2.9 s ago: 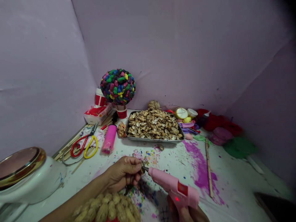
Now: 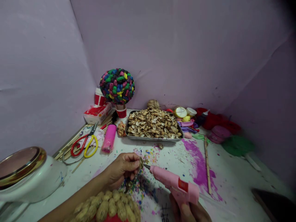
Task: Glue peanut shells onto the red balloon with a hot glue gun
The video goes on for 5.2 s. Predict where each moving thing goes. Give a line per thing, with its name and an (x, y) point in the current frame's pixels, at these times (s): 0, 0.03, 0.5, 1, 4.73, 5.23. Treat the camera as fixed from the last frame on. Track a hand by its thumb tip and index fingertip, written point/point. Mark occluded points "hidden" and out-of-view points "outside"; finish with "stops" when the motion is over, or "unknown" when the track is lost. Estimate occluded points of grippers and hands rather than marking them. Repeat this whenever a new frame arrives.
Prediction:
pink hot glue gun: hidden hidden (225, 167) (220, 165) stops
red balloon covered with peanut shells: (110, 213) (110, 213) (110, 213) (110, 213) (143, 195) (144, 193)
peanut shell: (141, 163) (141, 163) (142, 160) (141, 160) (123, 197) (126, 193)
left hand: (143, 164)/(141, 164) (143, 164)/(142, 163) (143, 162)/(140, 162) (143, 163)/(140, 164) (126, 193)/(125, 200) (129, 193)/(124, 199)

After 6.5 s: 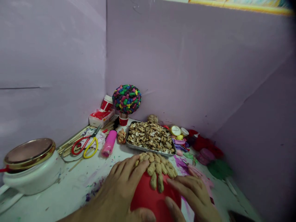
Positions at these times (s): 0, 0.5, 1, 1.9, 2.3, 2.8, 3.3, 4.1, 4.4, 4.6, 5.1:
left hand: (154, 219)/(147, 161) (152, 218)/(148, 164) (151, 218)/(149, 164) (151, 220)/(149, 166) (150, 219)/(147, 166) (150, 218)/(148, 166) (153, 217)/(147, 166) (147, 214)/(147, 166) (151, 214)/(147, 167) (148, 210)/(147, 163) (143, 200)/(148, 165)

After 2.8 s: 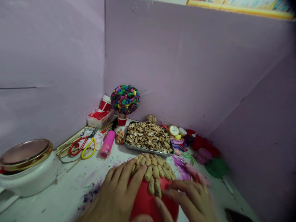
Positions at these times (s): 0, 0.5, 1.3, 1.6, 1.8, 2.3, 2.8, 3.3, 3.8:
left hand: (148, 218)/(146, 166) (151, 216)/(145, 166) (145, 214)/(146, 166) (148, 213)/(146, 167) (146, 209)/(145, 163) (141, 200)/(146, 166) (136, 194)/(143, 165) (140, 178)/(133, 161) (141, 180)/(136, 160)

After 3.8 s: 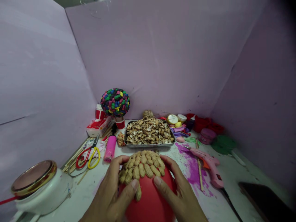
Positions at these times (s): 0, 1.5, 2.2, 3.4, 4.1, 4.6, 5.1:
pink hot glue gun: (210, 164) (210, 164) (210, 164) (210, 164) (210, 164) (207, 161) (214, 158)
red balloon covered with peanut shells: (147, 186) (126, 206) stops
peanut shell: hidden hidden hidden (141, 152) (140, 166) (141, 170) (143, 172)
left hand: (134, 177)/(130, 159) (142, 173)/(142, 177) (141, 171)/(140, 177) (138, 162)/(139, 169) (140, 165)/(139, 177) (143, 170)/(139, 180) (144, 173)/(140, 183)

